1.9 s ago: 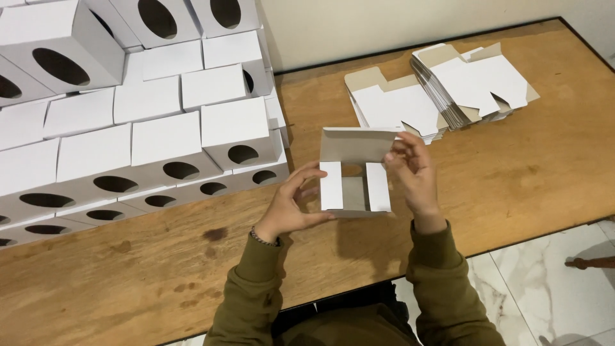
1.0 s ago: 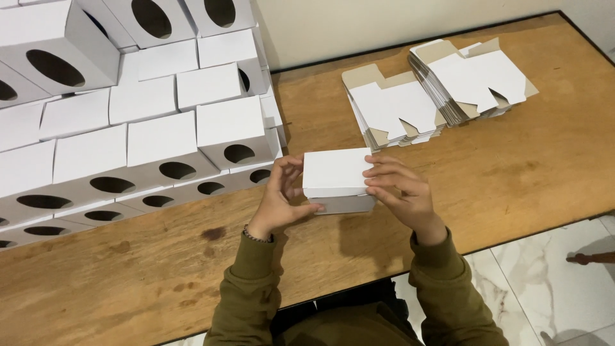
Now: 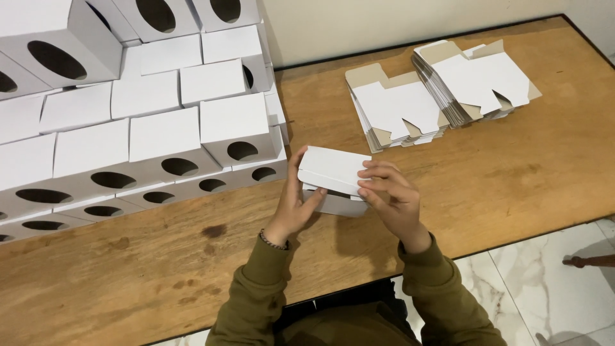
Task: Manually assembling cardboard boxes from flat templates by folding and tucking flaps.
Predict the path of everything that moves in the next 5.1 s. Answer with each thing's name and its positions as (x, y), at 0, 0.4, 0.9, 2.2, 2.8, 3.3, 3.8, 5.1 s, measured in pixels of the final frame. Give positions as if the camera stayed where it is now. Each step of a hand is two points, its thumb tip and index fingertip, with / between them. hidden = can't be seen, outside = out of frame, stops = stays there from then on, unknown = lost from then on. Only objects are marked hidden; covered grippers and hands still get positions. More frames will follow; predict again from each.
white cardboard box with oval window: (335, 180) (333, 178) (335, 182) (343, 179) (343, 178) (344, 181) (360, 166) (145, 32)
left hand: (326, 188)/(306, 148) (324, 197)/(305, 145) (325, 200)/(315, 144) (330, 208)/(332, 186) (332, 206)/(326, 198) (331, 209)/(323, 186) (346, 192)/(344, 171) (108, 43)/(95, 41)
right hand: (359, 190)/(359, 183) (347, 198)/(349, 188) (350, 203)/(351, 200) (348, 195)/(331, 195) (348, 208)/(344, 197) (357, 200)/(349, 197) (353, 200)/(387, 147) (160, 34)/(166, 9)

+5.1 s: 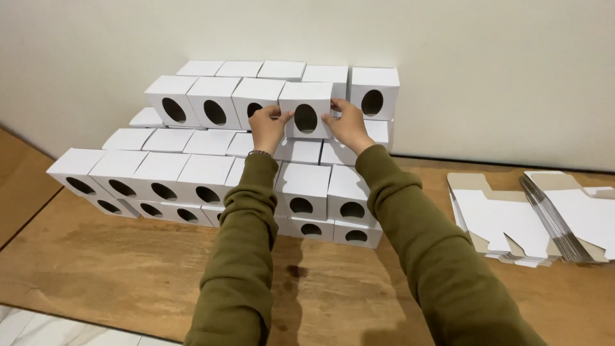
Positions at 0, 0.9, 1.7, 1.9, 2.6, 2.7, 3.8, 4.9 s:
white cardboard box template with oval window: (500, 219) (500, 219) (527, 225) (524, 224) (495, 187) (449, 182) (432, 186) (440, 209)
left hand: (292, 113)/(283, 109) (381, 124)/(380, 127) (502, 254)/(484, 231) (502, 254)/(486, 229) (420, 221)/(431, 203) (399, 224)/(409, 210) (374, 228)/(402, 225) (392, 245)/(398, 226)
right hand: (325, 115)/(334, 101) (419, 138)/(425, 126) (526, 257)/(539, 253) (525, 256)/(533, 258) (507, 255)/(497, 245) (462, 245)/(473, 225) (462, 232)/(440, 227) (454, 244)/(453, 239)

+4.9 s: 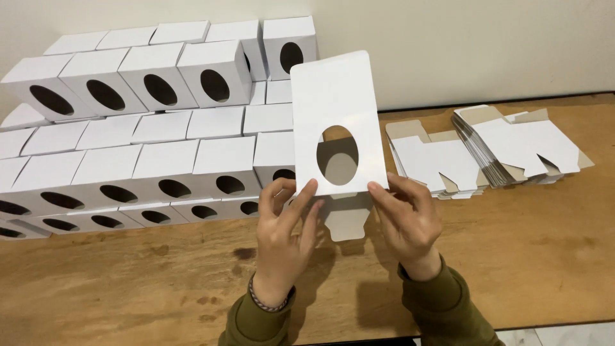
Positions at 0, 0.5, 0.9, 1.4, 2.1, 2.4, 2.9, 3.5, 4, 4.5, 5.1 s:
white cardboard box template with oval window: (339, 149) (338, 151) (337, 149) (321, 156) (327, 179) (334, 180) (331, 185) (370, 192) (373, 196) (375, 210) (368, 211)
left hand: (315, 205)/(314, 182) (314, 204)/(318, 196) (311, 201)/(314, 196) (283, 195)/(290, 205) (333, 221)/(322, 189) (347, 230)/(317, 186) (336, 236)/(319, 181) (367, 248)/(359, 184) (364, 224)/(358, 182) (347, 242)/(353, 203) (356, 196)/(345, 187)
right hand: (379, 190)/(375, 185) (363, 201)/(357, 203) (379, 186)/(377, 191) (349, 213)/(384, 158) (387, 202)/(375, 181) (391, 212)/(387, 206) (392, 198)/(381, 196) (413, 219)/(389, 216) (393, 213)/(386, 203) (404, 213)/(399, 187) (401, 219)/(393, 206)

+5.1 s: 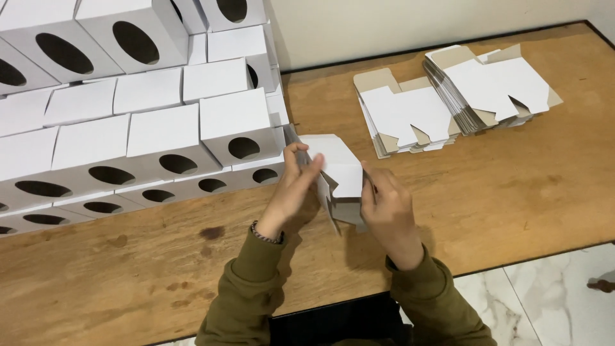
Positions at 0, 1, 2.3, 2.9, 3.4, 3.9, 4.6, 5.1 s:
white cardboard box template with oval window: (333, 176) (329, 190) (343, 178) (362, 184) (360, 183) (358, 184) (353, 172) (350, 174)
left hand: (320, 160)/(309, 150) (327, 195)/(324, 176) (335, 195)/(333, 194) (336, 207)/(334, 176) (319, 207)/(341, 182) (330, 217)/(343, 200) (338, 187)/(342, 185) (331, 184)/(331, 184)
right hand: (371, 180)/(362, 166) (365, 200)/(362, 184) (366, 187)/(355, 184) (391, 190)/(384, 177) (392, 188)/(373, 193) (372, 197)/(377, 179) (357, 180)/(357, 188) (379, 179)/(379, 171)

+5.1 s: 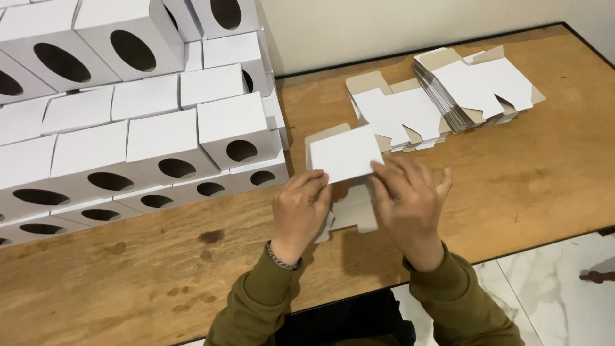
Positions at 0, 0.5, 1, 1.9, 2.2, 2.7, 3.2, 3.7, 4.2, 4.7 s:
white cardboard box template with oval window: (346, 171) (345, 179) (351, 179) (348, 185) (348, 186) (360, 165) (351, 169) (338, 177) (344, 165) (357, 176)
left hand: (328, 182)/(328, 181) (335, 190)/(329, 187) (340, 216)/(334, 157) (325, 230)/(347, 195) (327, 233)/(358, 203) (371, 235)/(347, 216) (331, 195)/(334, 194) (322, 191)/(324, 194) (316, 179)/(317, 180) (341, 188)/(322, 163)
right hand: (375, 175)/(374, 167) (352, 209)/(374, 161) (373, 187)/(361, 175) (368, 205)/(350, 200) (360, 200)/(376, 196) (360, 186)/(364, 187) (343, 183)/(348, 194) (349, 190)/(350, 191) (378, 196)/(375, 167) (364, 184)/(353, 191)

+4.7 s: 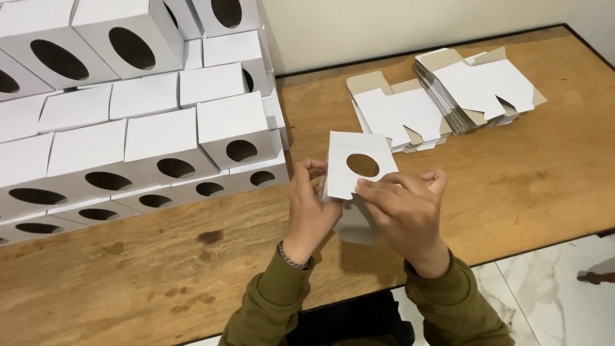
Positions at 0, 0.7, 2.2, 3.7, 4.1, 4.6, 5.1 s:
white cardboard box template with oval window: (358, 178) (349, 194) (354, 185) (339, 179) (335, 179) stops
left hand: (342, 190)/(323, 165) (322, 184)/(326, 182) (326, 204)/(343, 187) (334, 187)/(312, 161) stops
right hand: (366, 186)/(355, 193) (389, 206)/(360, 198) (393, 202)/(375, 184) (372, 194)/(355, 188) (363, 193)/(347, 198) (371, 194)/(354, 191) (363, 198)/(359, 193)

